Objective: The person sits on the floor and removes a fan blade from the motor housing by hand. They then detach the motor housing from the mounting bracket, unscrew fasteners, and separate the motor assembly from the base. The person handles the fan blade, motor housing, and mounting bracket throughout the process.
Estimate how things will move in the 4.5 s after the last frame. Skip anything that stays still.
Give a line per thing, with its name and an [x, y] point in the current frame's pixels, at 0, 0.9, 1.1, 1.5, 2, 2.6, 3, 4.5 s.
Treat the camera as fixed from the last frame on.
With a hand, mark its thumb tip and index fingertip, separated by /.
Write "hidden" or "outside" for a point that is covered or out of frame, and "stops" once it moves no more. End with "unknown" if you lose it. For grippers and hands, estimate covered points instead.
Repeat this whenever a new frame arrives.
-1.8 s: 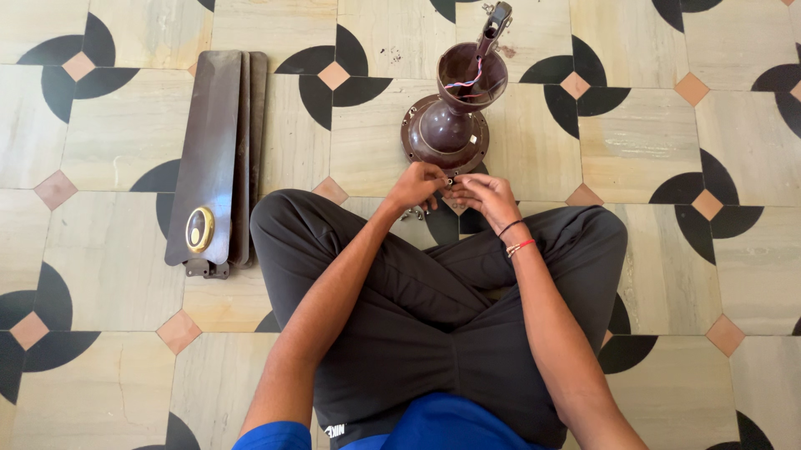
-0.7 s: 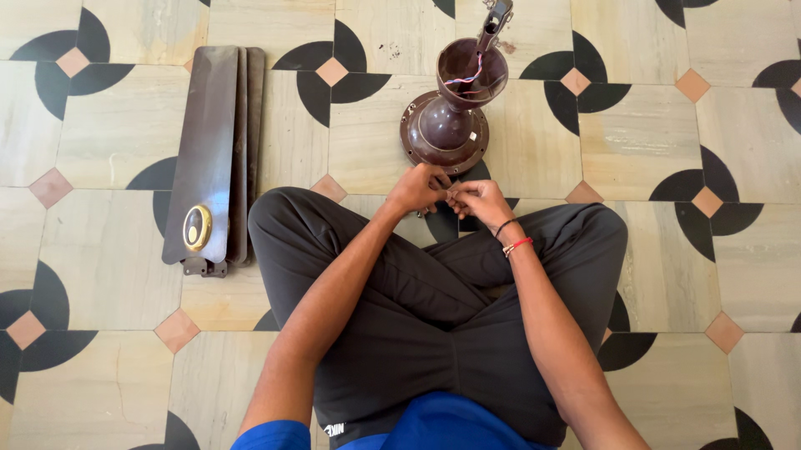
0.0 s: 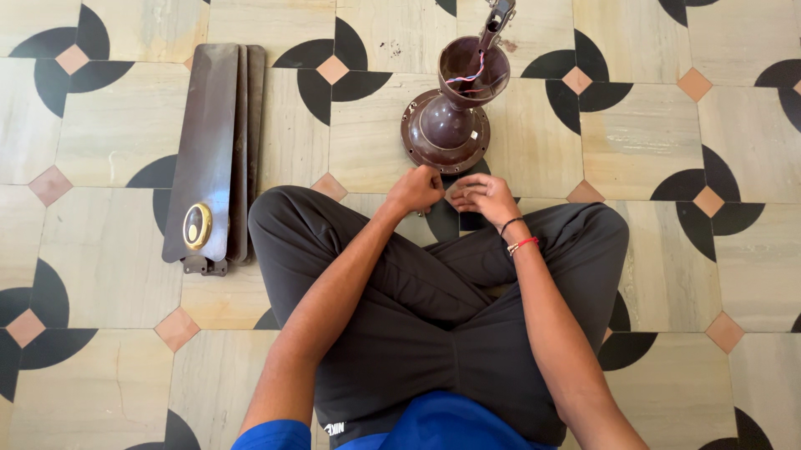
left hand: [438, 191]/[436, 194] [439, 184]/[439, 185] [439, 185]/[439, 185] [440, 186]/[439, 186] [439, 186]/[439, 186] [438, 188]/[439, 188] [440, 188]/[439, 188] [433, 166]/[431, 180]
right hand: [467, 193]/[458, 185] [475, 189]/[474, 183] [475, 189]/[472, 183] stops

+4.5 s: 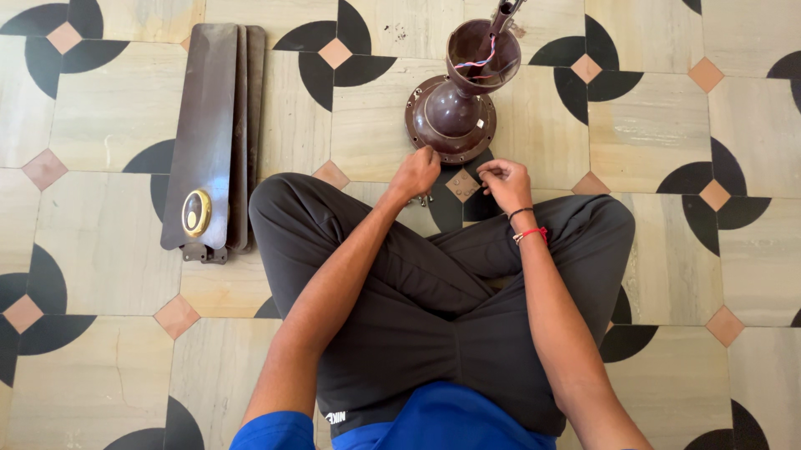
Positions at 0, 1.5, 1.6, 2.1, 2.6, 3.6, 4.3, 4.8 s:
left hand: [436, 151]/[434, 166] [431, 169]/[441, 166] [434, 169]/[441, 168] [436, 161]/[438, 166] [444, 155]/[433, 171] [441, 174]/[441, 178] [444, 184]/[442, 179] [442, 177]/[444, 181]
right hand: [484, 172]/[480, 170] [473, 180]/[469, 168] [471, 180]/[468, 168] [477, 170]/[472, 171] [486, 166]/[480, 174] [476, 172]/[474, 175] [468, 178]/[467, 175] [467, 180]/[458, 176]

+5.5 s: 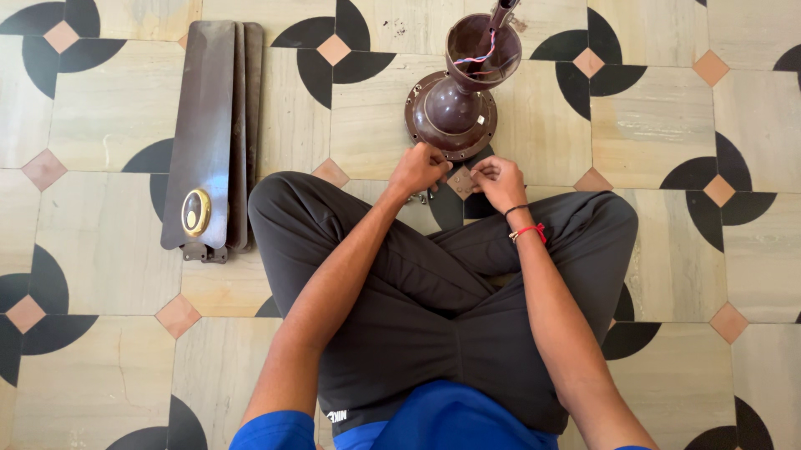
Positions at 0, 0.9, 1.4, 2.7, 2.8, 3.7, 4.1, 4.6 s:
right hand: [473, 172]/[473, 171] [479, 174]/[475, 171] [481, 173]/[474, 169] [483, 177]/[476, 172] [483, 177]/[476, 174] [474, 190]/[480, 179] stops

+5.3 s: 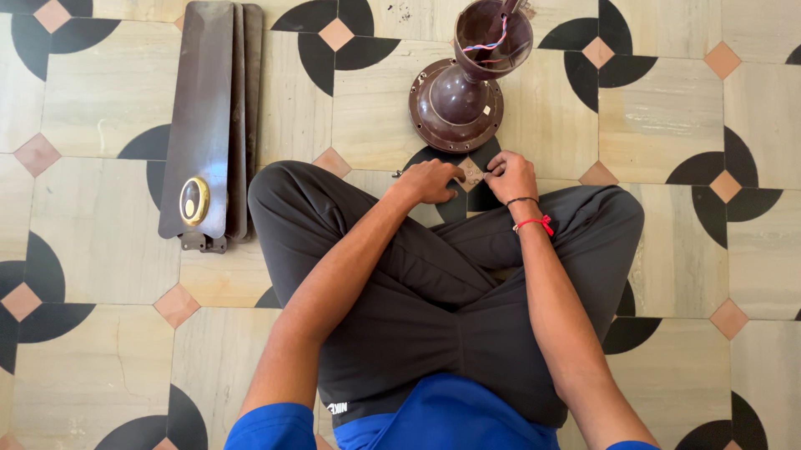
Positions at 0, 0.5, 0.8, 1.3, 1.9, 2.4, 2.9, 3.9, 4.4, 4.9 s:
left hand: [452, 197]/[463, 179] [452, 185]/[459, 169] [452, 185]/[460, 169] [454, 200]/[465, 183] [452, 192]/[459, 174] [434, 158]/[435, 153] [400, 178]/[398, 164] [421, 186]/[420, 176] [421, 181]/[424, 173] [426, 144]/[415, 128]
right hand: [487, 175]/[491, 169] [479, 181]/[487, 172] [483, 179]/[489, 173] [480, 180]/[488, 173] [486, 179]/[492, 173] [473, 173]/[475, 170] [425, 208]/[427, 183] [426, 191]/[431, 171] [427, 195]/[432, 174] [452, 162]/[463, 166]

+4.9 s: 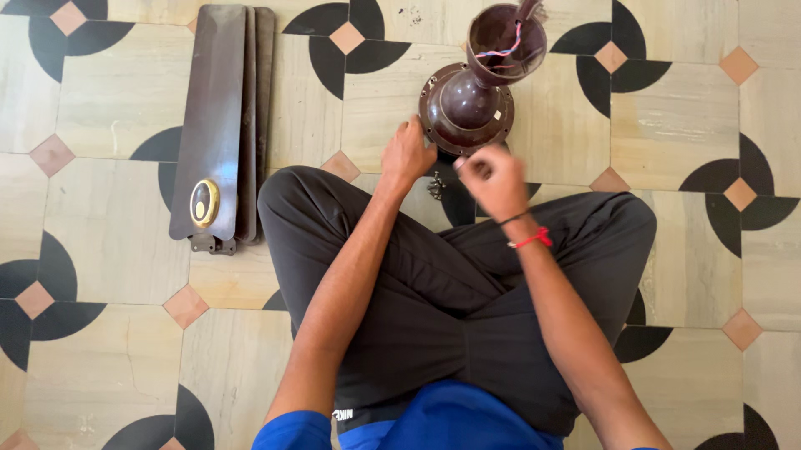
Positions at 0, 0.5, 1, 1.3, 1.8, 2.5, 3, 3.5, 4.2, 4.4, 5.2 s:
brown ceiling fan motor with downrod: [471, 95] [470, 95] [475, 97] [478, 101] [480, 112] [488, 142] [489, 182] [489, 183] [489, 181] [486, 182] [500, 180]
left hand: [430, 143]/[419, 127] [431, 132]/[416, 103] [428, 125]/[418, 101] [433, 112]/[423, 106] [437, 106]/[423, 104] [445, 101]/[444, 107] [468, 127]/[456, 141] [468, 144]/[459, 147] [470, 135]/[458, 146] [467, 129]/[458, 141] [451, 131]/[427, 156]
right hand: [457, 162]/[467, 166] outside outside/[541, 8] outside/[543, 16] outside/[565, 7] [561, 52]/[585, 60] [547, 121]/[553, 166] [539, 139]/[552, 182] [541, 142]/[554, 181] [542, 146]/[562, 180] [545, 138]/[566, 172]

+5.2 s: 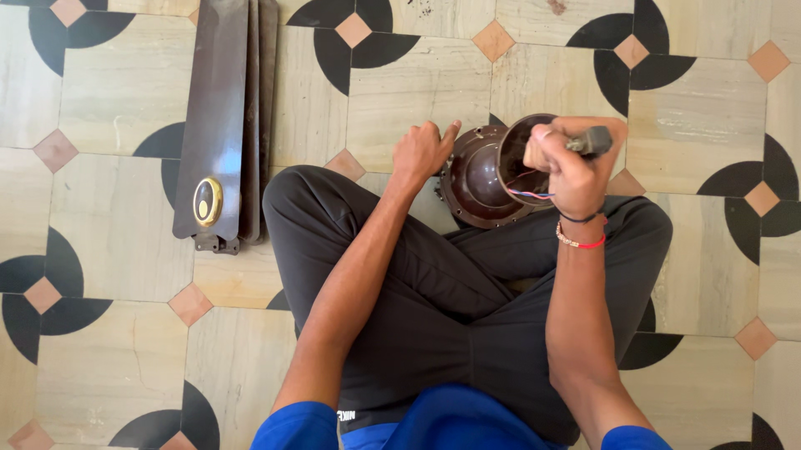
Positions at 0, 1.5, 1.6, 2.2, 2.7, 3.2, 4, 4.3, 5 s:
brown ceiling fan motor with downrod: [497, 172] [566, 167] [566, 167] [565, 166] [565, 164] [566, 166] [566, 165] stops
bunch of small metal screws: [439, 190] hidden hidden hidden [355, 130] [348, 124] [348, 124] [348, 124] hidden
left hand: [457, 123]/[434, 148] [427, 203]/[443, 203] [426, 202]/[440, 204] [368, 136]/[375, 130] [353, 130]/[357, 118] [436, 214]/[459, 210] [451, 235]/[462, 233] [453, 235]/[474, 235] [372, 127]/[373, 123]
right hand: [542, 131]/[563, 165] [729, 146]/[710, 179] [729, 145]/[708, 178] [731, 145]/[705, 189] [727, 147]/[703, 189] [726, 153]/[699, 196] [719, 150]/[701, 187] [720, 150]/[702, 183] [715, 151]/[695, 183]

